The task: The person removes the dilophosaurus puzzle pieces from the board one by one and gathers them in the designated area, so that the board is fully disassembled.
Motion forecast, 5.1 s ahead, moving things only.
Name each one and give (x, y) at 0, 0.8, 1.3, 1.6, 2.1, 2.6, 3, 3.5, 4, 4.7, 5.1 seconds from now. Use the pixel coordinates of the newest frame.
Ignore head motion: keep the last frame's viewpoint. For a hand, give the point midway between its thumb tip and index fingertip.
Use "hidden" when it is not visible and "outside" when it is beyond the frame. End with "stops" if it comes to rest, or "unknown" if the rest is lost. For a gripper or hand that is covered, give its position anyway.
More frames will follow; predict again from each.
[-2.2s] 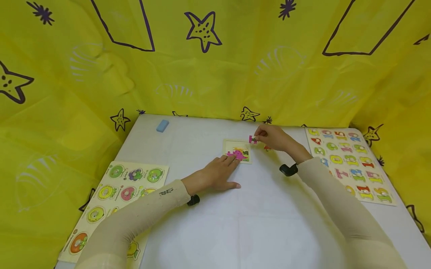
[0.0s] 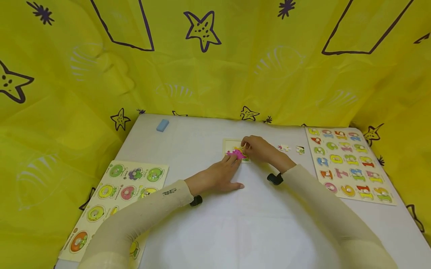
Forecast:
pink and yellow puzzle piece: (238, 151) (238, 150) (238, 150) (238, 150) (238, 150) (238, 149) (239, 147) (269, 144) (287, 156) stops
right hand: (246, 150) (240, 149) (240, 148) (241, 148) (242, 147) (241, 146) (243, 144) (274, 140) (292, 152) (288, 155) (287, 153)

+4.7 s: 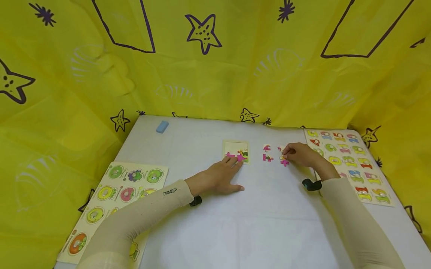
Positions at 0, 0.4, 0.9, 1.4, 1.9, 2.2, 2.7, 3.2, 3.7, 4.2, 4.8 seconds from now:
green and orange puzzle piece: (243, 153) (243, 153) (243, 153) (243, 153) (244, 153) (243, 152) (243, 152) (244, 152) (252, 147) (285, 149) (300, 164)
right hand: (287, 157) (286, 155) (267, 150) (250, 152) (249, 153) (249, 153) (250, 151) (251, 151) (259, 145) (293, 148) (309, 161)

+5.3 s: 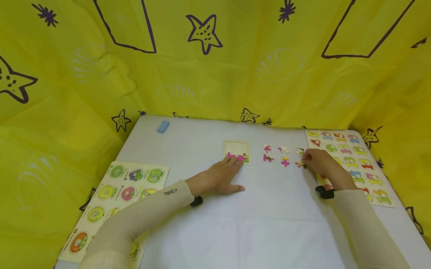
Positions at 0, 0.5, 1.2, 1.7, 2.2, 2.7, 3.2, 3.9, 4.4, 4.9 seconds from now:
green and pink corner puzzle piece: (246, 159) (246, 159) (246, 159) (246, 159) (246, 159) (246, 159) (247, 158) (246, 158) (260, 156) (297, 168)
right hand: (307, 162) (302, 158) (278, 158) (256, 156) (248, 157) (248, 158) (248, 157) (251, 154) (266, 152) (301, 165)

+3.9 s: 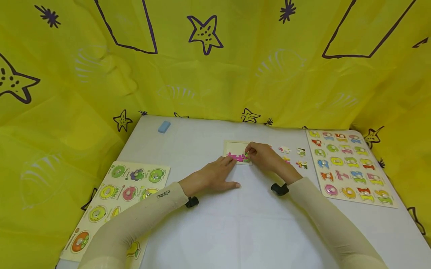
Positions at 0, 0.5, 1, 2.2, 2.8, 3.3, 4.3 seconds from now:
green and pink corner puzzle piece: (247, 158) (261, 156) (297, 168) (305, 176) stops
right hand: (251, 154) (266, 152) (302, 165) (302, 169) (258, 159) (245, 158) (244, 159)

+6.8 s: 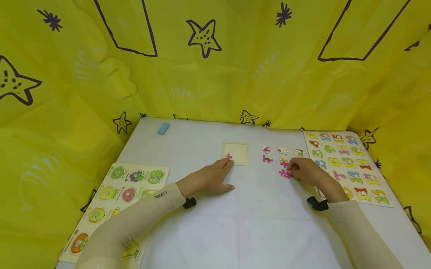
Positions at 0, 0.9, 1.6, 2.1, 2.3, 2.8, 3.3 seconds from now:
pink and cream corner puzzle piece: (229, 157) (229, 157) (229, 157) (229, 158) (230, 158) (231, 156) (248, 154)
right hand: (292, 172) (267, 164) (236, 157) (233, 157) (233, 158) (236, 155) (251, 151)

